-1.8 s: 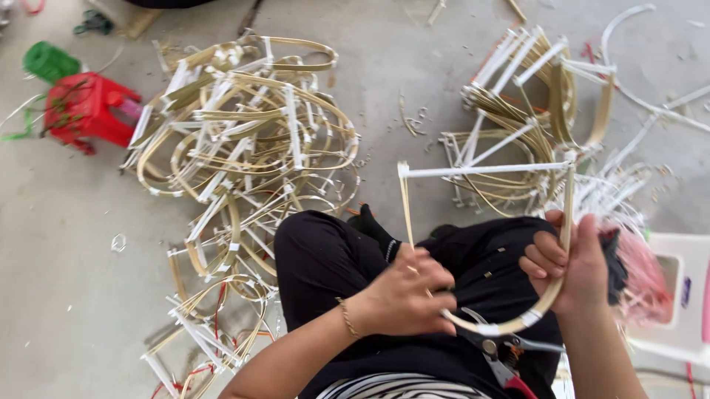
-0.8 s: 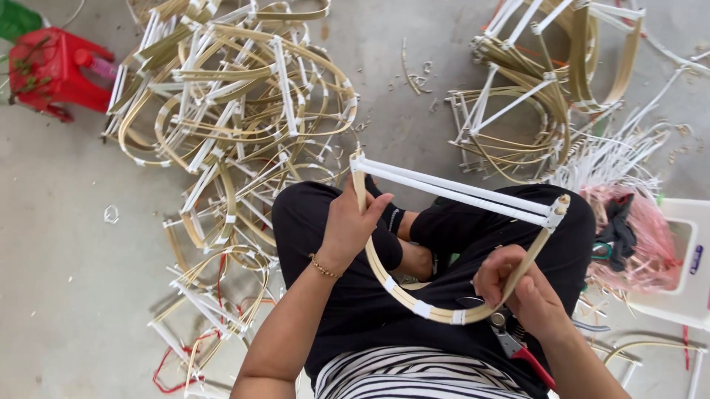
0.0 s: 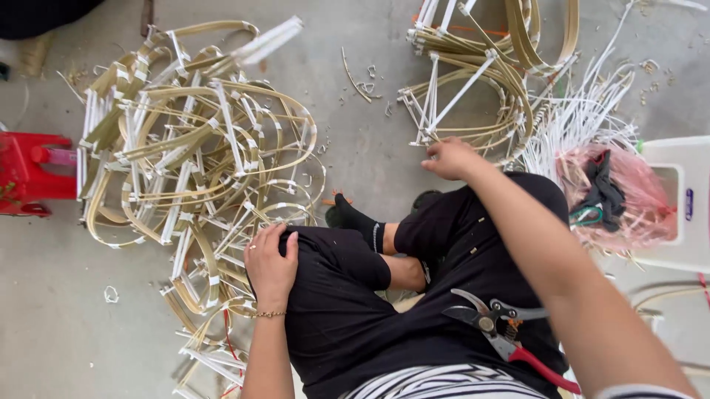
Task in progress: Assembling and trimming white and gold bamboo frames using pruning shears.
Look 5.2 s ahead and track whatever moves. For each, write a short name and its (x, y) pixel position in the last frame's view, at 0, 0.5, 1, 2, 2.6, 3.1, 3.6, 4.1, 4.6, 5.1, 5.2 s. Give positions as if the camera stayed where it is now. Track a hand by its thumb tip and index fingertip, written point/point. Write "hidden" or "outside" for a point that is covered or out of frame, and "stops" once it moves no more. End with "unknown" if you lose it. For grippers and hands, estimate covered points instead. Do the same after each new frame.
U-shaped bamboo frame with white crossbar: (246, 61) (292, 84) stops
U-shaped bamboo frame with white crossbar: (479, 109) (474, 105) (480, 116) (380, 283) (369, 260) (437, 259) (390, 270) (383, 264) (381, 253) (394, 233) (393, 246)
U-shaped bamboo frame with white crossbar: hidden hidden (424, 101) (359, 95) stops
left hand: (293, 236)/(281, 227) (293, 231)/(284, 229) (301, 234)/(290, 225) (284, 241)/(284, 218) (232, 274)/(226, 249) (397, 335)/(391, 289) (377, 279)/(373, 247) (373, 266)/(367, 244) (351, 235)/(341, 218) (369, 266)/(345, 228) (379, 271)/(363, 234)
right hand: (423, 164)/(429, 150) (435, 138)/(442, 136) (565, 124)/(573, 126) (477, 328)/(449, 312) (438, 287)/(429, 258) (474, 244)/(461, 247) (408, 271)/(399, 231) (388, 257)/(382, 229) (395, 238)/(396, 206) (423, 243)/(413, 215) (423, 253)/(411, 227)

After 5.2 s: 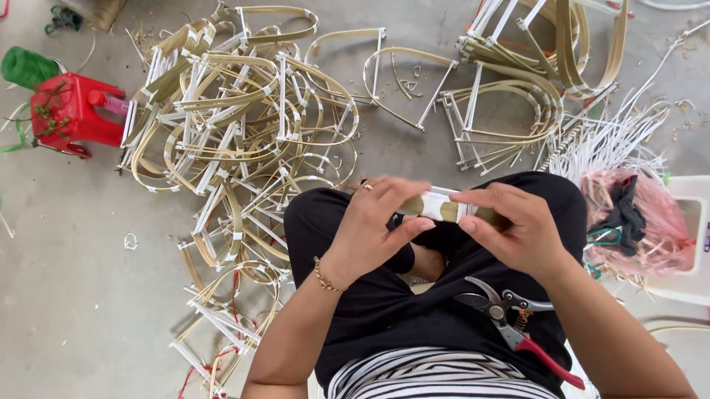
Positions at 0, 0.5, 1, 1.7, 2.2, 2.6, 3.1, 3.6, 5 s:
U-shaped bamboo frame with white crossbar: (444, 204) (452, 214) (459, 207) (450, 204) (448, 215) (430, 240) (433, 253) (351, 281) (397, 354)
red-handled pruning shears: (506, 324) (506, 324) (506, 324) (506, 324) (506, 324) (506, 324) (506, 324) (506, 324) (534, 288)
left hand: (427, 223)/(420, 186) (441, 222)/(433, 198) (445, 208)/(437, 187) (411, 191)/(404, 174) (423, 280)/(411, 255) (366, 217)/(365, 203) (368, 216)/(372, 218) (351, 193)/(363, 189) (453, 265)/(444, 281)
right hand: (466, 220)/(461, 194) (464, 222)/(466, 194) (459, 211)/(459, 180) (482, 201)/(479, 174) (543, 179)/(508, 192) (528, 217)/(512, 247) (512, 253)/(496, 276) (535, 358)/(551, 297) (503, 334)/(512, 323)

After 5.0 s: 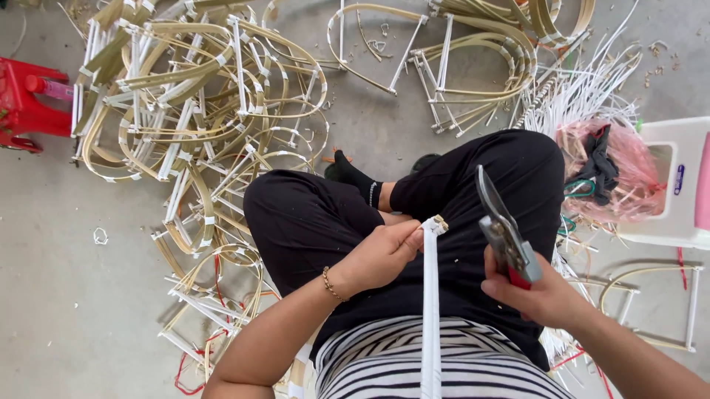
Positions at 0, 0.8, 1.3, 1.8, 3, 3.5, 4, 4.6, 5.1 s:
U-shaped bamboo frame with white crossbar: (377, 327) (397, 324) (380, 309) (363, 285) (339, 304) (222, 145) (146, 24) stops
red-handled pruning shears: (510, 246) (505, 261) (486, 238) (504, 265) (456, 243) (662, 217) hidden hidden hidden
left hand: (426, 233)/(420, 250) (453, 231)/(448, 257) (439, 215)/(436, 237) (452, 239)/(446, 260) (419, 235)/(420, 252) (180, 165)/(188, 166) (306, 183)/(296, 176) (324, 174)/(316, 173) (355, 183)/(342, 179)
right hand: (483, 295)/(490, 283) (503, 299)/(491, 235) (492, 264)/(482, 238) (503, 298)/(493, 246) (446, 279)/(448, 267) (663, 190)/(651, 187) (552, 249)/(554, 249) (483, 97)/(486, 84) (397, 140)/(398, 129)

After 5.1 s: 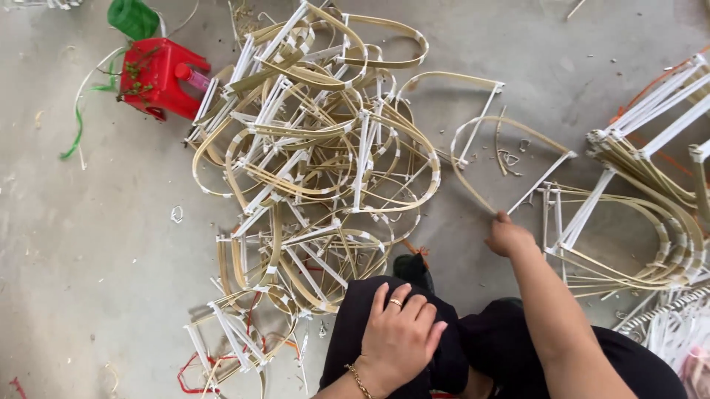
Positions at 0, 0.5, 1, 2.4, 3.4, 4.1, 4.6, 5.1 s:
U-shaped bamboo frame with white crossbar: (508, 161) (470, 352) outside outside outside outside outside outside
left hand: (443, 328)/(430, 313) (424, 297)/(410, 264) (406, 287)/(430, 252) (409, 309)/(413, 289) outside (509, 383)/(505, 395) outside outside
right hand: (486, 238)/(491, 224) (529, 319)/(518, 310) outside outside outside outside outside outside

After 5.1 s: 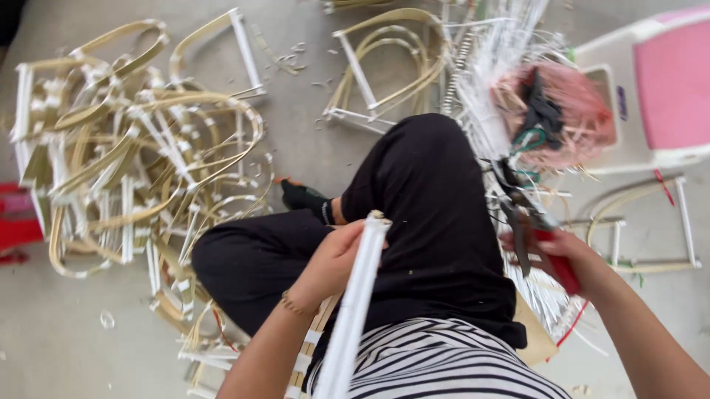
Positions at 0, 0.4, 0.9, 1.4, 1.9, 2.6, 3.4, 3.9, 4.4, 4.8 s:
U-shaped bamboo frame with white crossbar: (333, 327) (335, 344) (342, 349) (355, 355) (363, 353) (363, 328) (372, 286) (386, 259) (388, 273) (340, 337)
red-handled pruning shears: (532, 227) (569, 238) (509, 228) (453, 259) (452, 261) (442, 245) (470, 168) (465, 180) (499, 178) (442, 238)
left hand: (373, 236)/(383, 245) (363, 234)/(375, 239) (374, 236)/(389, 217) (384, 248)/(400, 238) (390, 251)/(401, 242) (391, 238)/(404, 236) (398, 227)/(412, 224) (419, 212)/(429, 203) (416, 224)/(424, 214) (371, 230)/(388, 222)
right hand: (543, 246)/(516, 225) (565, 263)/(557, 247) (508, 261)/(512, 219) (466, 308)/(442, 241) (455, 296)/(436, 243) (452, 275)/(439, 246) (475, 164)/(464, 163) (481, 185)/(468, 171) (513, 214)/(498, 181) (455, 285)/(425, 208)

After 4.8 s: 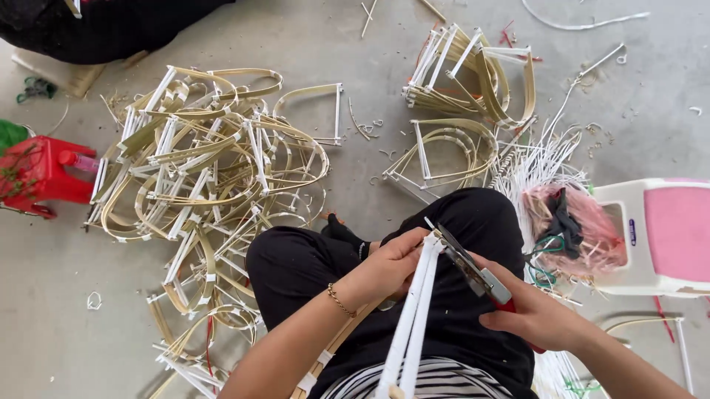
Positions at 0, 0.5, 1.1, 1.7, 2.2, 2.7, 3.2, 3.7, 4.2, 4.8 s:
U-shaped bamboo frame with white crossbar: (372, 338) (385, 341) (388, 355) (395, 362) (388, 337) (323, 303) (298, 349) (346, 392) (345, 390) (355, 395)
red-handled pruning shears: (479, 277) (489, 287) (493, 292) (486, 325) (492, 313) (421, 280) (368, 309) (471, 304) (448, 304) (433, 314)
left hand: (428, 248)/(441, 248) (442, 261)/(456, 262) (447, 270)/(461, 270) (449, 302)/(461, 307) (448, 310)/(459, 311) (288, 247)/(286, 224) (336, 287)/(346, 279) (369, 290)/(374, 300) (387, 287)/(395, 289) (394, 294)/(388, 303)
right hand: (483, 320)/(467, 252) (489, 331)/(476, 268) (498, 335)/(475, 264) (500, 365)/(477, 308) (494, 341)/(487, 321) (412, 316)/(401, 286) (373, 350)/(346, 314) (469, 338)/(455, 301) (452, 335)/(435, 294) (451, 327)/(444, 303)

